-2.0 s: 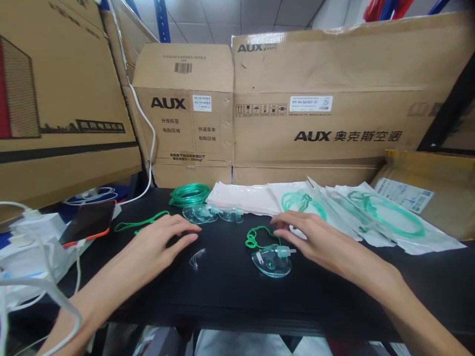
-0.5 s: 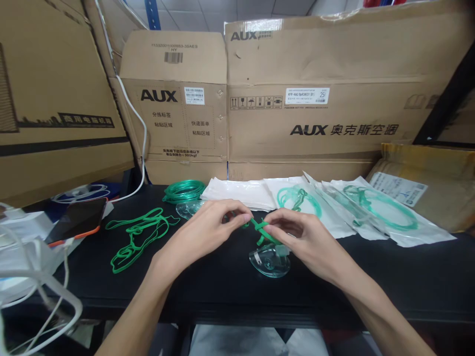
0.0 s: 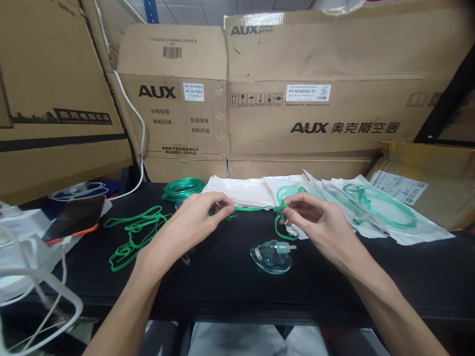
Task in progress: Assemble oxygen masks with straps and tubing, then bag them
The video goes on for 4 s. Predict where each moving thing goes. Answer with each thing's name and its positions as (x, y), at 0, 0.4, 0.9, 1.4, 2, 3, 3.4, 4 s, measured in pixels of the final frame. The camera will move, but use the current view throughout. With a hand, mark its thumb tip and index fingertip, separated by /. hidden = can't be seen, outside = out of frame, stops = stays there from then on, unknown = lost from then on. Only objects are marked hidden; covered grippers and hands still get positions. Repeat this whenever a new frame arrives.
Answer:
clear oxygen mask: (272, 257) (272, 257) (272, 257) (272, 257) (272, 257) (258, 247) (274, 208) (276, 208)
green elastic strap: (276, 212) (266, 230) (251, 224) (280, 282) (280, 294) (275, 288) (270, 259) (268, 258)
left hand: (236, 207)/(236, 211) (268, 221)/(266, 221) (258, 213)/(259, 217) (260, 208)/(257, 204) (267, 209)/(266, 218) (249, 204)/(251, 210) (248, 204)/(251, 210) (259, 205)/(260, 212)
right hand: (280, 212)/(283, 211) (268, 219)/(268, 219) (275, 218)/(271, 216) (273, 212)/(275, 211) (268, 217)/(269, 222) (258, 259)/(250, 239) (279, 209)/(280, 200) (284, 206)/(277, 197)

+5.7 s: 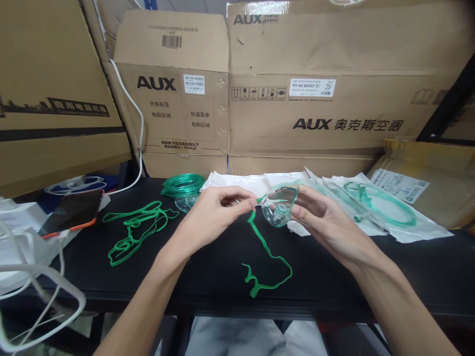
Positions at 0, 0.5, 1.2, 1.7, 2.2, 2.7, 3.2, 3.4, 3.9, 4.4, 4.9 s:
clear oxygen mask: (279, 205) (278, 210) (276, 213) (275, 223) (301, 205) (305, 205) (283, 221) (276, 218) (264, 213) (276, 208) (283, 207)
green elastic strap: (270, 255) (268, 257) (240, 274) (240, 279) (256, 258) (262, 208) (272, 207) (270, 209) (270, 200) (258, 234) (264, 237)
left hand: (257, 203)/(259, 209) (254, 199)/(256, 208) (254, 204)/(255, 211) (267, 205)/(265, 213) (274, 213)/(272, 205) (252, 204)/(249, 188) (281, 214)/(280, 203) (274, 214)/(278, 206) (263, 209)/(264, 199) (269, 196)/(267, 198) (231, 221)/(220, 229)
right hand: (286, 207)/(275, 189) (283, 217)/(278, 194) (279, 226)/(276, 203) (281, 204)/(272, 205) (310, 187)/(308, 188) (314, 186)/(314, 188) (286, 207)/(281, 208) (290, 206)/(284, 207) (336, 180)/(336, 180) (274, 207)/(278, 183) (278, 206)/(281, 184)

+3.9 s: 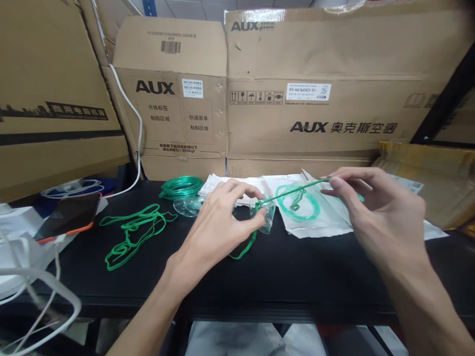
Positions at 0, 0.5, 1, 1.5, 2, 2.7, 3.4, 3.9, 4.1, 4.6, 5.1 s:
clear oxygen mask: (263, 216) (274, 211) (281, 210) (278, 211) (275, 207) (274, 210) (274, 215) (270, 229) (269, 227) (257, 217) (258, 220)
green elastic strap: (269, 203) (257, 237) (263, 239) (262, 242) (255, 244) (255, 239) (255, 235) (261, 237) (259, 229) (258, 209) (253, 212)
left hand: (262, 212)/(263, 202) (268, 199)/(265, 200) (230, 223)/(219, 232) (233, 231)/(235, 236) (257, 211)/(257, 213) (254, 211)/(255, 211) (259, 209)/(261, 210) (268, 215)/(272, 213) (280, 216)/(277, 212) (266, 213)/(266, 207) (263, 211)/(263, 212)
right hand: (333, 183)/(333, 182) (272, 209)/(277, 186) (276, 209)/(279, 187) (275, 214)/(276, 189) (284, 220)/(278, 188) (281, 221)/(275, 188) (296, 202)/(277, 199) (274, 210)/(272, 217) (274, 209)/(273, 215) (295, 195)/(294, 200) (285, 206)/(281, 195)

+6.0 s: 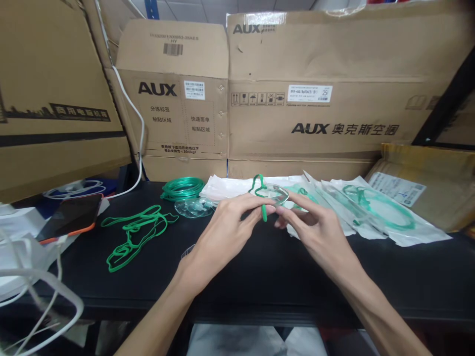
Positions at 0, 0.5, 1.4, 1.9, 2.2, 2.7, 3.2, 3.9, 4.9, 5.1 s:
clear oxygen mask: (273, 200) (280, 207) (278, 234) (273, 242) (272, 235) (272, 225) (267, 222) (269, 224) (272, 218) (272, 218)
green elastic strap: (261, 196) (272, 207) (269, 269) (256, 272) (258, 267) (257, 259) (254, 256) (254, 257) (257, 250) (257, 251)
coiled green oxygen tubing: (183, 186) (183, 186) (183, 186) (183, 186) (187, 185) (185, 182) (174, 158) (184, 181) (181, 164) (182, 171)
left hand: (270, 209)/(283, 206) (266, 223)/(276, 215) (199, 208)/(201, 211) (205, 184)/(195, 186) (198, 183)/(193, 184) (193, 182)/(190, 179) (167, 141)/(162, 142) (177, 158)/(175, 160) (171, 150)/(166, 146) (170, 160)/(165, 157)
right hand: (277, 208)/(274, 191) (285, 200)/(297, 201) (269, 233)/(269, 215) (270, 240)/(265, 221) (267, 229)/(265, 215) (268, 229)/(267, 214) (270, 229)/(268, 213) (271, 231)/(268, 214) (274, 221)/(279, 209) (274, 221)/(278, 209)

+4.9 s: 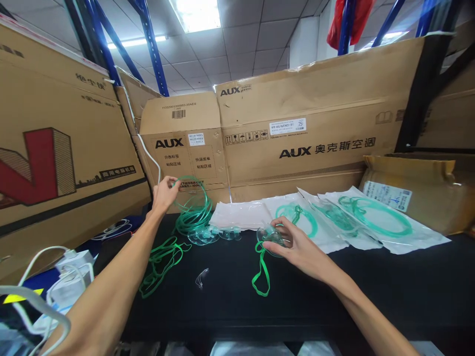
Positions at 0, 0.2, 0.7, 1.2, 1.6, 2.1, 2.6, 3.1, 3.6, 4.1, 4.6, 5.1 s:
clear oxygen mask: (271, 238) (271, 239) (286, 241) (254, 253) stops
green elastic strap: (260, 270) (261, 271) (275, 268) (258, 279) (247, 271) stops
coiled green oxygen tubing: (191, 198) (193, 203) (194, 214) (193, 203) (193, 198) (191, 191) (191, 190) (184, 177) (179, 160) (199, 169) (175, 158) (191, 161)
left hand: (183, 188)/(179, 185) (183, 196)/(179, 194) (183, 210)/(179, 207) (184, 197)/(182, 196) (184, 197)/(184, 196) (180, 197)/(177, 196) (176, 184)/(176, 189) (167, 169)/(169, 179) (160, 158)/(167, 165) (192, 179)/(193, 179) (184, 156)/(188, 160) (191, 160)/(197, 166)
right hand: (265, 244)/(270, 232) (265, 244)/(270, 232) (274, 235)/(269, 224) (240, 260)/(239, 235) (204, 203)/(208, 201) (191, 184)/(194, 178) (195, 182)/(198, 177) (198, 189)/(202, 188) (196, 151)/(196, 154) (203, 149)/(203, 151) (192, 193)/(194, 192) (212, 175)/(207, 184)

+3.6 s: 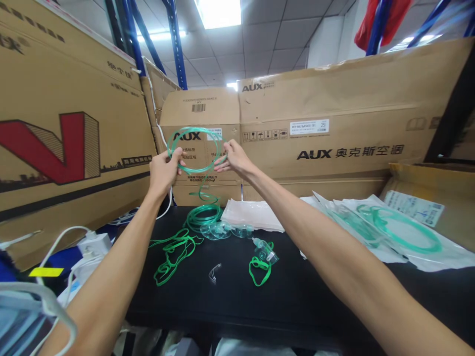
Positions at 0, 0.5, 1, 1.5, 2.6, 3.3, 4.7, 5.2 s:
clear oxygen mask: (264, 251) (264, 251) (264, 251) (264, 251) (261, 244) (351, 257) hidden (321, 280)
green elastic strap: (259, 270) (259, 270) (259, 270) (259, 270) hidden (335, 278) hidden (329, 324)
coiled green oxygen tubing: (196, 152) (215, 163) (193, 150) (209, 155) (247, 273) (256, 272) (277, 286) (272, 273)
left hand: (182, 148)/(187, 156) (212, 172)/(210, 172) (204, 148)/(207, 153) (216, 152)/(219, 159) (292, 294)/(282, 282) (280, 341)/(260, 324) (231, 258)/(235, 255) (261, 250)/(268, 246)
right hand: (217, 144)/(216, 148) (224, 143)/(222, 145) (208, 186)/(209, 185) (231, 169)/(225, 178) (254, 223)/(251, 224) (334, 252)/(332, 239) unknown

